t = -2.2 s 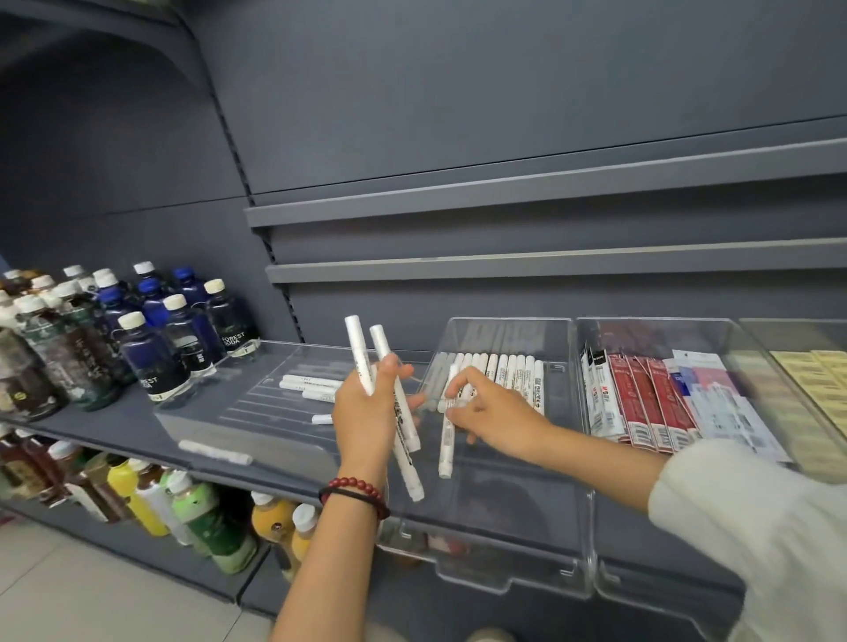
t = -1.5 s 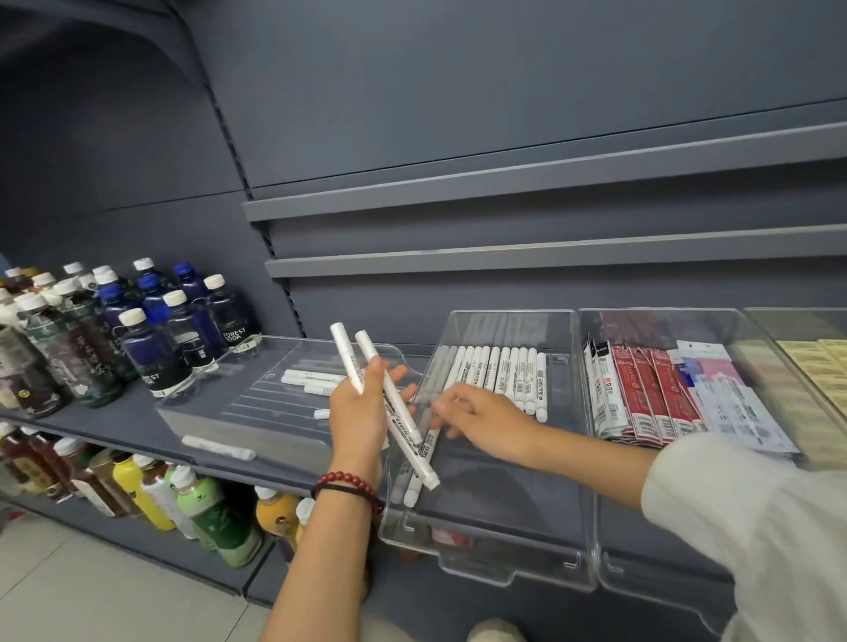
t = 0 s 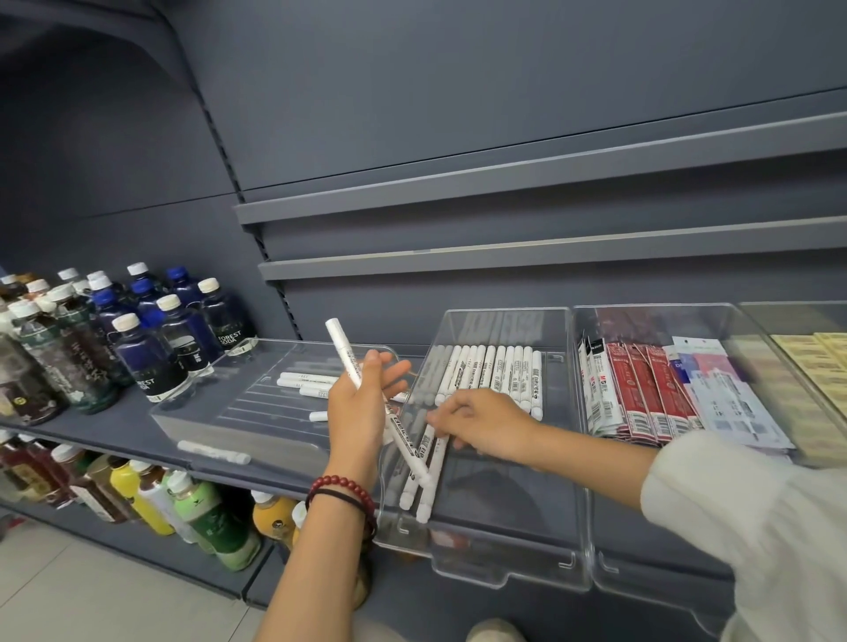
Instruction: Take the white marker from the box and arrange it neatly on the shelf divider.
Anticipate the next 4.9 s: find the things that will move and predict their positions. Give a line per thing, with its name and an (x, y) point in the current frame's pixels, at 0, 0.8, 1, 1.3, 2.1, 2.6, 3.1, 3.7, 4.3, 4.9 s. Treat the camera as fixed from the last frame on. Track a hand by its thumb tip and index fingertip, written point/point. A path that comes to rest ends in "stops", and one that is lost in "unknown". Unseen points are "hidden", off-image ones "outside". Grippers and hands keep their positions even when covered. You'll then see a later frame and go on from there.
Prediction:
white marker: (404, 441) (454, 464) (440, 464) (441, 464) (441, 464) (441, 464) (441, 464) hidden hidden hidden
white marker: (347, 355) (351, 363) (366, 351) (416, 382) (470, 450) (455, 460) (455, 460) hidden hidden hidden
bunch of white markers: (307, 384) (307, 384) (307, 384) (307, 384) (307, 384) (307, 384) (356, 385) (341, 396) (338, 401) (307, 408)
left hand: (374, 348)/(393, 354) (365, 355)/(364, 367) (366, 358)/(373, 360) (410, 357)/(409, 363) (405, 370)/(408, 367) (386, 372)/(380, 367) (354, 390)/(345, 390) (348, 373)/(331, 383) (356, 387)/(335, 385) (306, 389)/(294, 389)
right hand: (424, 415)/(432, 423) (450, 449)/(449, 433) (443, 459)/(439, 439) (432, 373)/(450, 369) (470, 439)/(462, 422) (446, 406)/(438, 400) (383, 340)/(380, 331) (374, 352)/(372, 336) stops

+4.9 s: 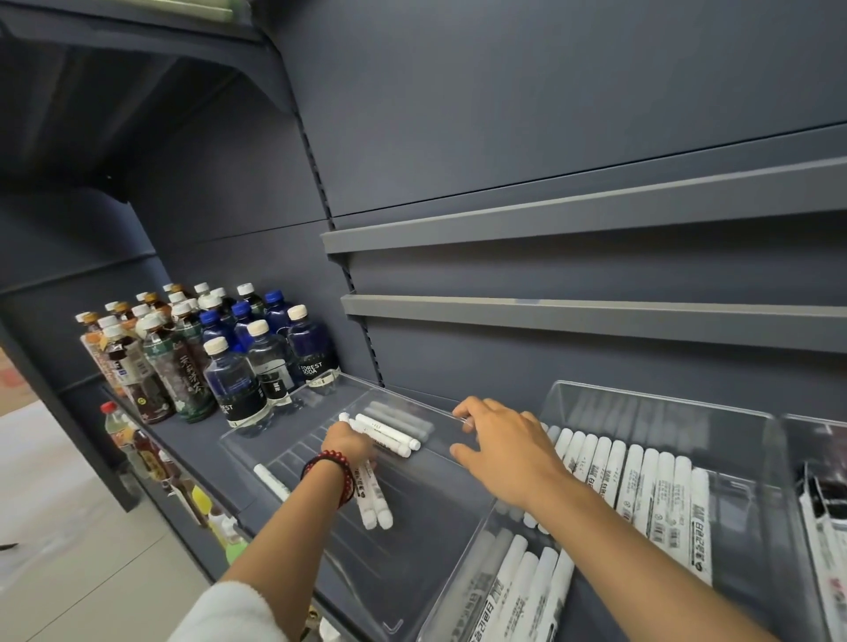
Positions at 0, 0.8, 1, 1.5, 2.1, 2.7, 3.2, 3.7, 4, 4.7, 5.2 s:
white marker: hidden hidden hidden hidden hidden (330, 369) (496, 397) (622, 623) outside outside hidden
white marker: hidden hidden hidden hidden hidden hidden (461, 394) (482, 528) (418, 537) (402, 544) (412, 541)
bunch of white markers: (367, 474) (379, 472) (385, 475) (300, 466) (291, 497) (305, 406) (431, 531) outside outside outside outside
left hand: (369, 448)/(359, 444) (401, 431)/(379, 442) (405, 433)/(388, 446) (322, 440)/(311, 458) (305, 464)/(280, 475) (334, 366)/(322, 387) (518, 405)/(517, 418) (527, 517)/(514, 554) (466, 523)/(453, 539) (449, 528)/(437, 536) (450, 520)/(438, 519)
right hand: (449, 432)/(452, 400) (444, 444)/(448, 407) (447, 442)/(449, 406) (450, 443)/(443, 417) (445, 442)/(438, 416) (466, 414)/(463, 408) (491, 439)/(508, 440) (602, 594)/(607, 539) (577, 627)/(560, 589) outside/(529, 618) outside/(509, 586)

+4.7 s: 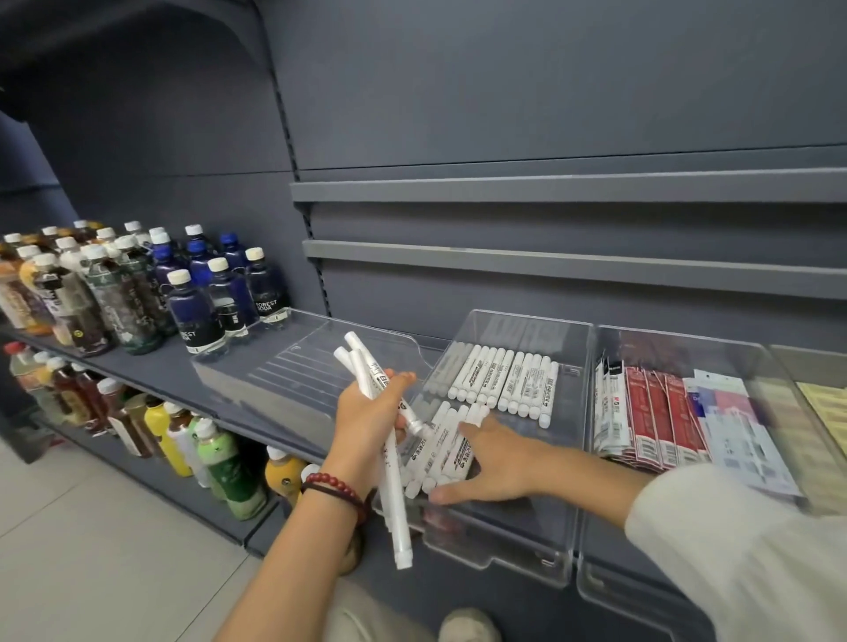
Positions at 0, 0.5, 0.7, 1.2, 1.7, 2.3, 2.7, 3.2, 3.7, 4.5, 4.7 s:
white marker: hidden hidden hidden hidden (470, 410) (497, 469) (491, 456) (480, 453) hidden hidden hidden
white marker: (384, 383) (389, 380) (391, 381) (396, 380) (436, 383) (434, 375) (429, 376) (442, 377) (479, 394) (508, 472) (499, 454)
white marker: hidden hidden hidden hidden hidden (427, 498) (421, 499) (425, 501) (445, 514) (434, 511) (431, 510)
white marker: hidden hidden hidden hidden hidden (402, 373) (398, 371) (403, 374) (438, 382) (427, 375) (426, 377)
bunch of white markers: (389, 450) (392, 449) (393, 452) (395, 451) (429, 453) (416, 457) (411, 457) (412, 458) (434, 466) (424, 462) (422, 466)
left hand: (413, 371)/(405, 379) (414, 366)/(404, 370) (417, 367)/(407, 372) (422, 372)/(415, 370) (456, 384)/(459, 399) (457, 371)/(441, 360) (452, 370)/(437, 362) (458, 374)/(445, 370) (481, 384)/(481, 390) (463, 377)/(468, 381) (459, 377)/(465, 381)
right hand: (416, 499)/(452, 439) (402, 501)/(441, 423) (404, 478)/(440, 420) (420, 425)/(443, 398) (463, 393)/(462, 383) (490, 454)/(479, 436) (481, 457)/(492, 438) (471, 422)/(487, 406) (479, 382)/(488, 367) (497, 449)/(494, 444) (492, 434)/(490, 427)

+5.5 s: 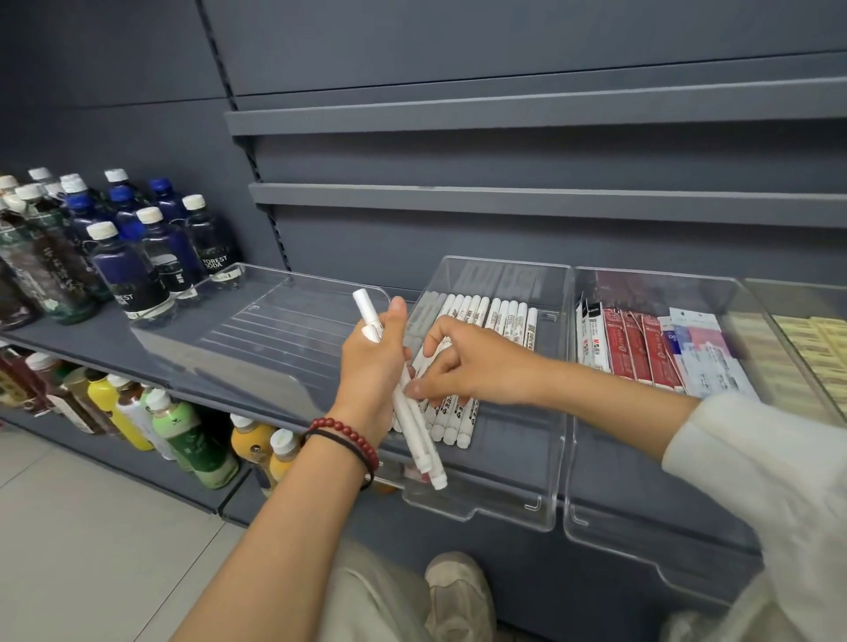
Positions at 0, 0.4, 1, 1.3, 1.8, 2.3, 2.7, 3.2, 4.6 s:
white marker: (418, 430) (415, 405) (489, 386) (491, 405) stops
white marker: (369, 318) (368, 305) (404, 327) (416, 330) (420, 337) (427, 334) (463, 338) (516, 398) (498, 410)
bunch of white markers: (402, 410) (407, 409) (401, 426) (422, 421) (412, 422) (412, 422) (432, 432) (402, 437) (480, 337)
left hand: (399, 293)/(406, 317) (385, 280)/(401, 312) (422, 312)/(421, 336) (427, 341)/(425, 326) (422, 313)/(428, 318) (426, 317)/(440, 319) (448, 312)/(466, 322) (430, 350)/(454, 326) (478, 292)/(474, 287)
right hand: (402, 393)/(422, 359) (407, 386)/(406, 384) (476, 355)/(478, 344) (483, 384)/(483, 371) (475, 420)/(481, 371) (460, 359)/(480, 348) (453, 342)/(474, 322) (499, 384)/(492, 369) (487, 306)/(505, 311)

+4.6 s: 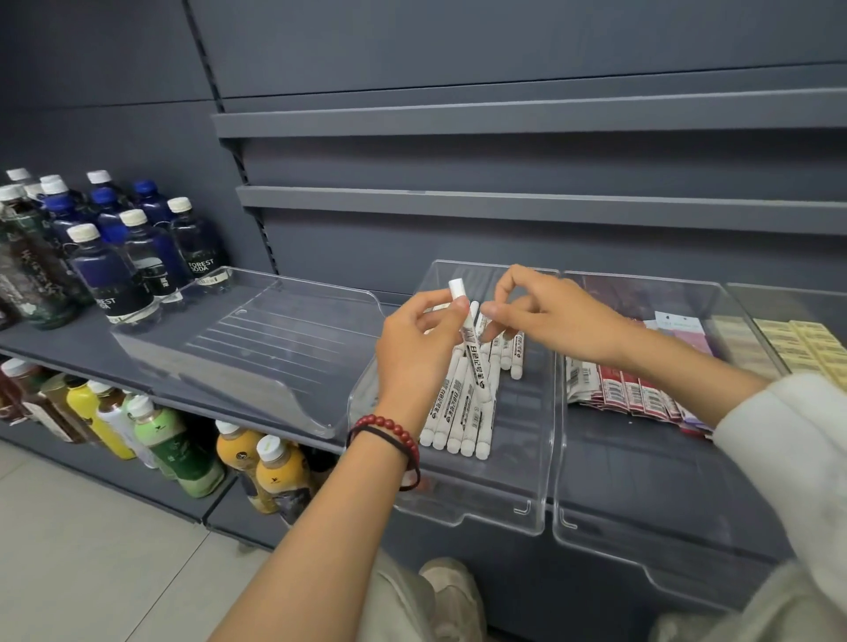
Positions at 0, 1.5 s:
bunch of white markers: (470, 340) (501, 419)
left hand: (467, 295)/(463, 291) (455, 334)/(467, 332)
right hand: (476, 310)/(494, 314) (487, 444)/(497, 384)

